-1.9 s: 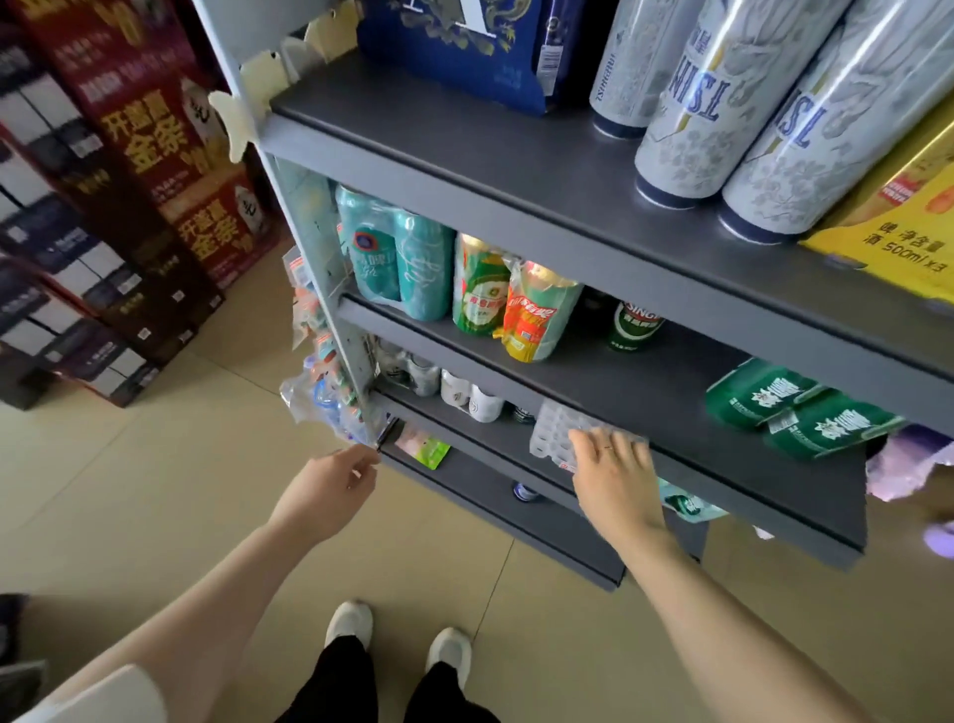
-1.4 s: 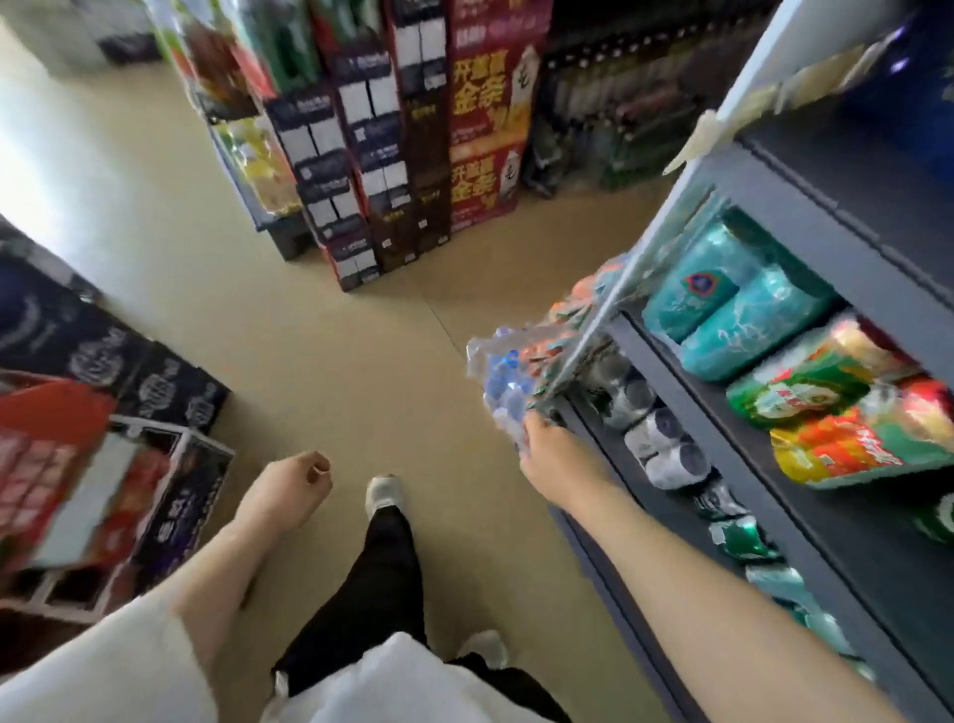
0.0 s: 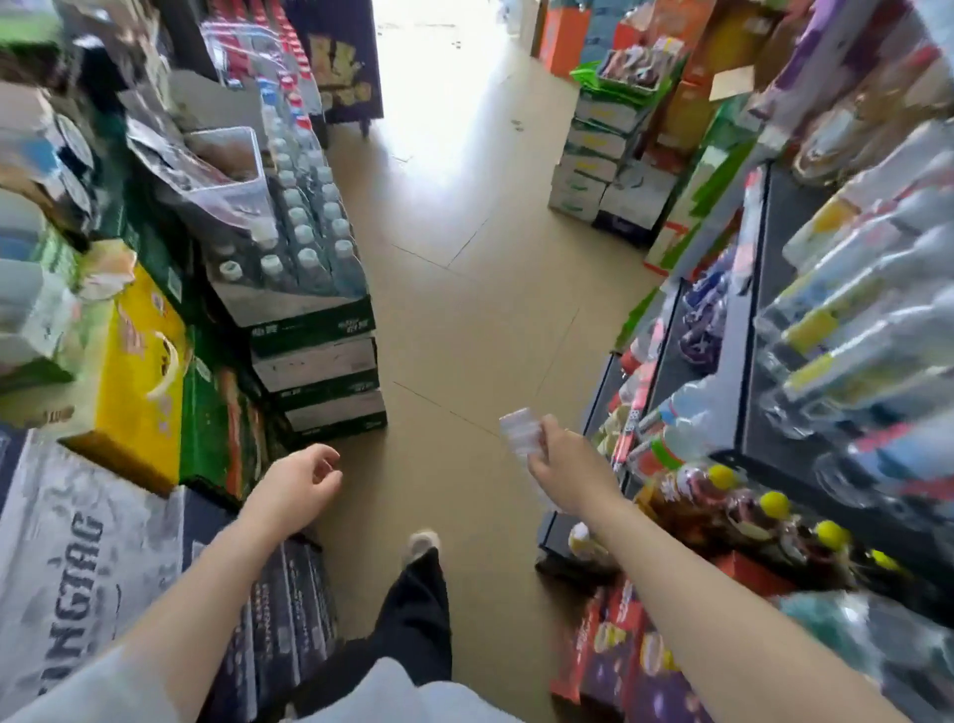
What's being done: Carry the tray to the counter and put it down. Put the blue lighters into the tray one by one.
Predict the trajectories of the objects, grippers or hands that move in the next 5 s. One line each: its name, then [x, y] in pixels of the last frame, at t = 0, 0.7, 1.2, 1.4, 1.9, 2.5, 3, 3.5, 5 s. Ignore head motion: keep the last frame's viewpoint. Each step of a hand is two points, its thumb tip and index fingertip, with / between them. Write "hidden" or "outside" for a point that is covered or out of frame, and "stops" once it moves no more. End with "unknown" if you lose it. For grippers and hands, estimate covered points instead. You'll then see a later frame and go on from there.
white perforated plastic tray: [526, 444] [540, 156] [429, 35] [416, 14] outside outside outside outside outside
left hand: [339, 471]/[338, 456] [434, 119]/[434, 114] [354, 80]/[350, 83] [344, 35]/[342, 37] outside outside outside outside outside
right hand: [536, 452]/[544, 450] [545, 169]/[548, 166] [435, 51]/[438, 46] [422, 29]/[424, 25] outside outside outside outside outside

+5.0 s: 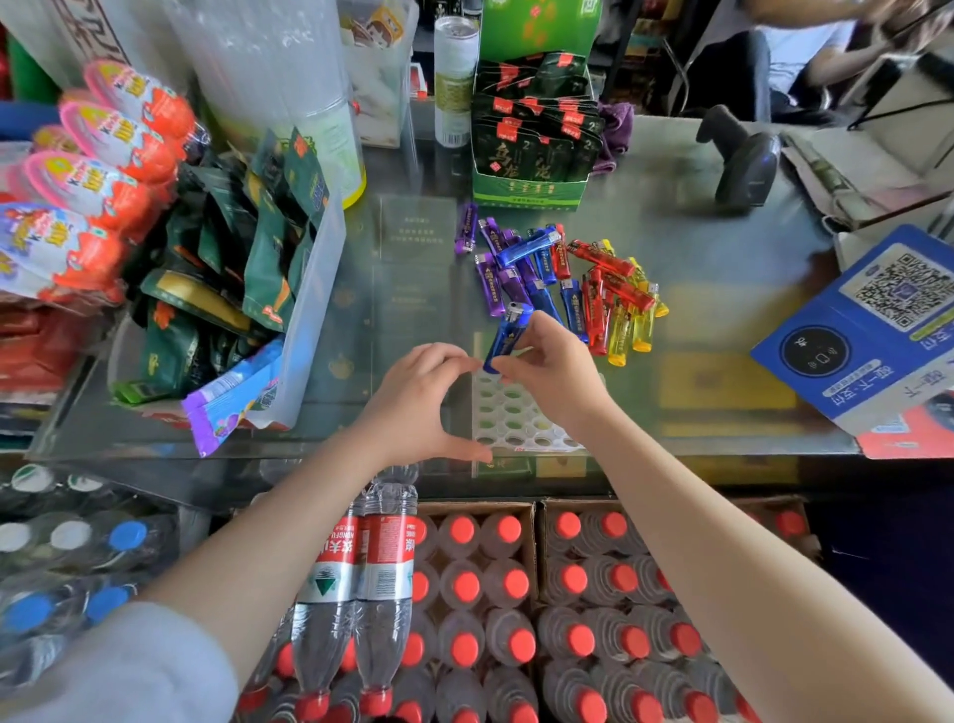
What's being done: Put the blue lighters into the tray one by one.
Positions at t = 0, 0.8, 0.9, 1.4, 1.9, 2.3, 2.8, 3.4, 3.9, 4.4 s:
white perforated plastic tray: [529, 413] [537, 417] [537, 415] [530, 391] [529, 409] [530, 398] [523, 392] [525, 390] [513, 395] [526, 389]
blue lighter: [507, 338] [489, 352] [491, 350] [476, 337] stops
blue lighter: [574, 309] [574, 309] [574, 309] [574, 309] [572, 294] [557, 287] [483, 352] [473, 360] stops
left hand: [497, 453]/[479, 360] [494, 452]/[477, 363] [495, 451]/[478, 365] [490, 434]/[464, 353] [483, 444]/[466, 356] [488, 437]/[467, 354] [487, 434]/[465, 357] stops
right hand: [494, 361]/[517, 354] [485, 373]/[491, 356] [485, 376]/[493, 359] [570, 318]/[560, 307] [581, 315]/[580, 316] [549, 305]/[552, 294] [476, 373]/[477, 357] [470, 374]/[472, 362] [511, 352]/[502, 350] [542, 317]/[556, 328]

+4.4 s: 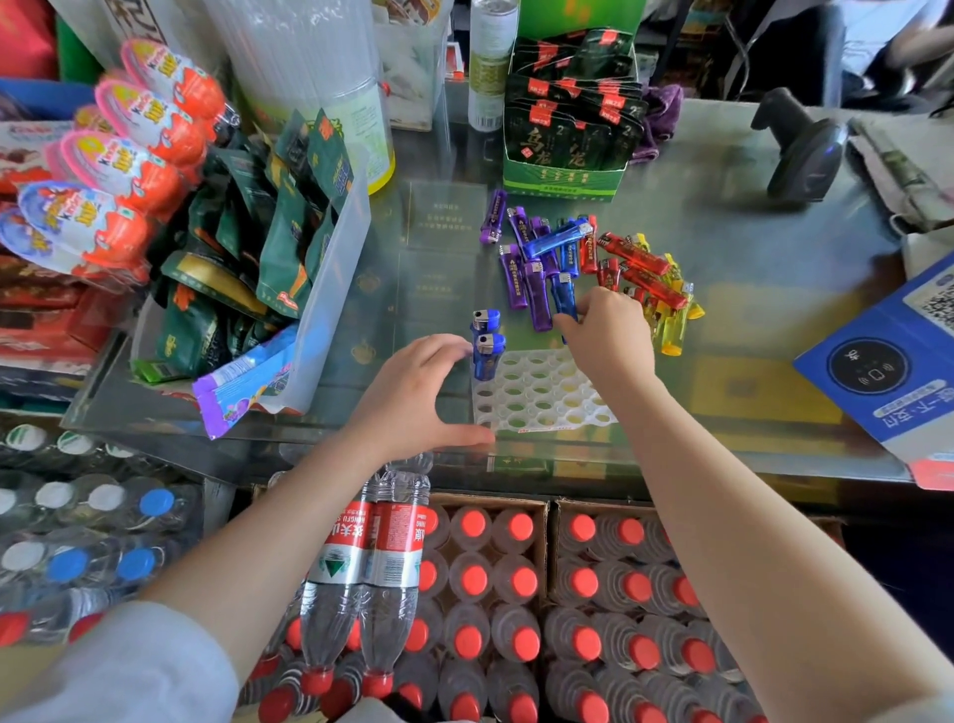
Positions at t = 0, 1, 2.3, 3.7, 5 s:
white perforated plastic tray: [543, 389] [540, 388] [525, 364] stops
blue lighter: [565, 298] [511, 363] [471, 328] stops
blue lighter: [558, 239] [558, 239] [554, 236] [490, 345] [473, 363]
left hand: [499, 433]/[476, 348] [498, 434]/[477, 351] [479, 402]/[456, 329] stops
right hand: [565, 314]/[579, 327] [489, 377]/[496, 372] [546, 241]/[546, 223] [489, 355]/[489, 340] [474, 358]/[475, 348]

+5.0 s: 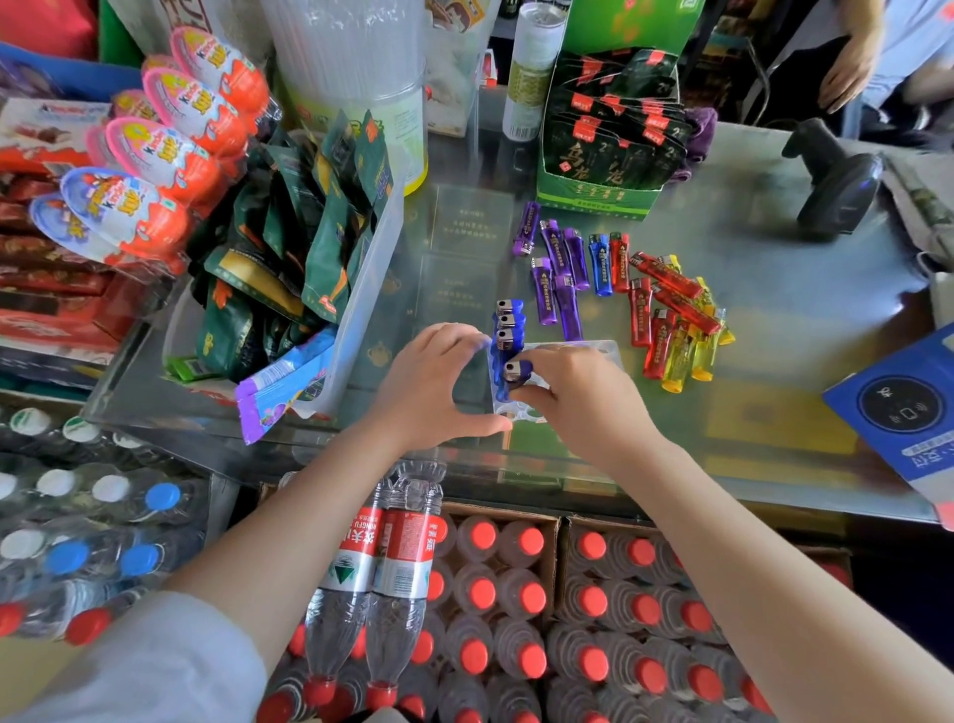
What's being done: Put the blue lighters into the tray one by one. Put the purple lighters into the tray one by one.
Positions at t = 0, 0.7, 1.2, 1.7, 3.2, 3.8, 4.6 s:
blue lighter: [513, 379] [516, 358] stops
blue lighter: [601, 264] [601, 264] [595, 249] [593, 288] [519, 398] [509, 381] [511, 385]
purple lighter: [569, 309] [569, 309] [569, 309] [569, 309] [569, 309] [569, 309] [555, 295]
left hand: [512, 416]/[494, 342] [516, 415]/[497, 334] [514, 410]/[503, 334] [519, 421]/[504, 336] [512, 419]/[498, 343] [515, 415]/[494, 337] [525, 406]/[507, 315]
right hand: [510, 372]/[509, 362] [616, 317]/[594, 313] [602, 262]/[606, 260] [582, 307]/[585, 299] [507, 405]/[518, 399] [499, 398]/[523, 396] [568, 315]/[577, 320]

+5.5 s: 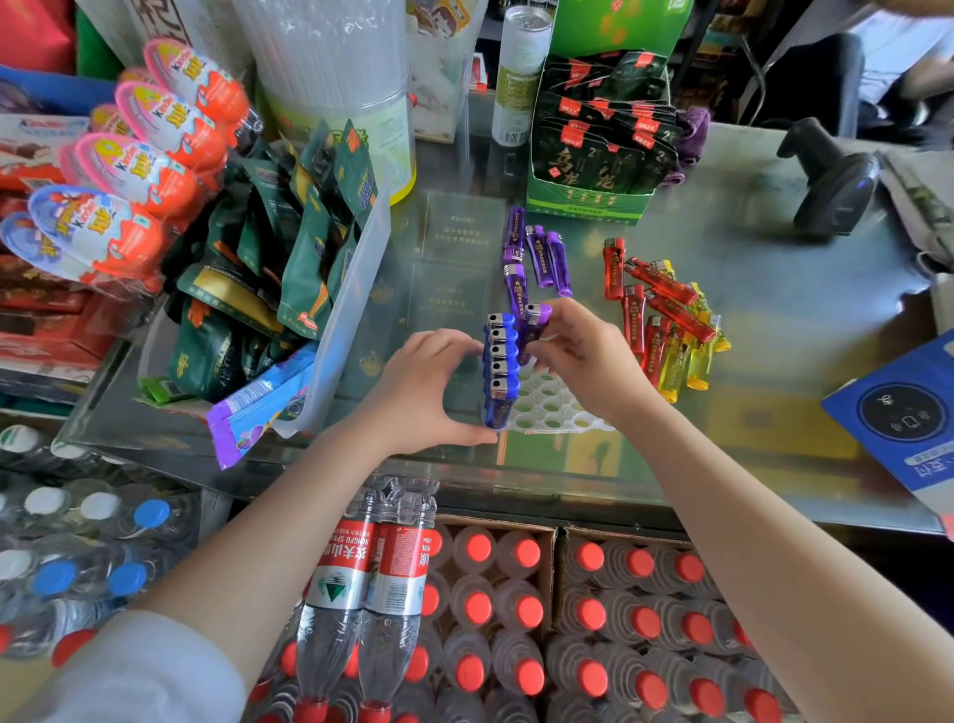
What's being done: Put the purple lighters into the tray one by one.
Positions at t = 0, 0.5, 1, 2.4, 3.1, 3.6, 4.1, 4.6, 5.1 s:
purple lighter: [559, 264] [559, 264] [559, 264] [547, 351] [539, 341] [523, 339] [529, 336] [524, 344] [464, 327]
right hand: [533, 346]/[527, 330] [514, 347]/[521, 342] [576, 312]/[553, 293] [538, 370]/[537, 352] [531, 356]/[535, 352] [535, 348]/[539, 345] [539, 344]/[547, 341] [526, 354]/[548, 350] [552, 303]/[543, 299]

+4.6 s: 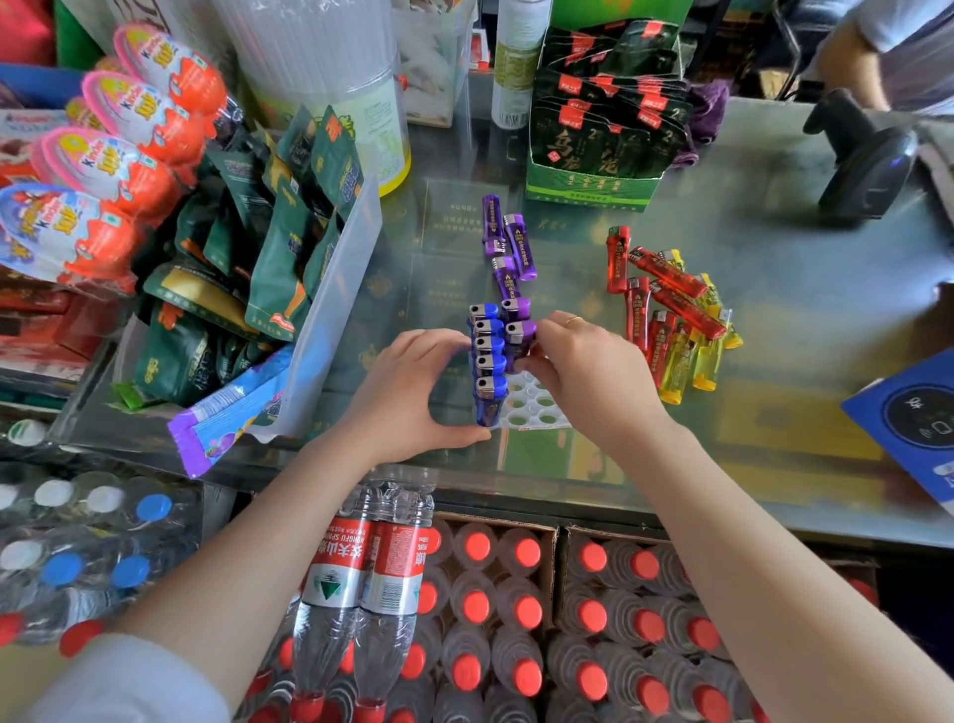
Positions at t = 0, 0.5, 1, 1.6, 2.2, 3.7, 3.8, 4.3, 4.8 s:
white perforated plastic tray: [535, 398] [548, 385] [541, 388] [517, 401] [483, 398] [497, 371] stops
purple lighter: [519, 341] [456, 321] stops
purple lighter: [507, 279] [507, 279] [507, 280] [519, 349] [469, 346] [459, 348] stops
purple lighter: [520, 246] [520, 246] [520, 246] [520, 246] [520, 246] [520, 246] [515, 236] [516, 262] [476, 365]
left hand: [492, 428]/[481, 346] [480, 431]/[471, 349] [485, 426]/[470, 340] [470, 436]/[455, 353] [442, 428]/[433, 349] [443, 418]/[432, 339] stops
right hand: [518, 353]/[542, 349] [548, 298]/[540, 293] [534, 302]/[528, 306] [513, 365]/[518, 350] [468, 368]/[469, 349] [540, 248]/[539, 242] [527, 243]/[539, 239] [510, 285]/[513, 283] [472, 387]/[472, 370]

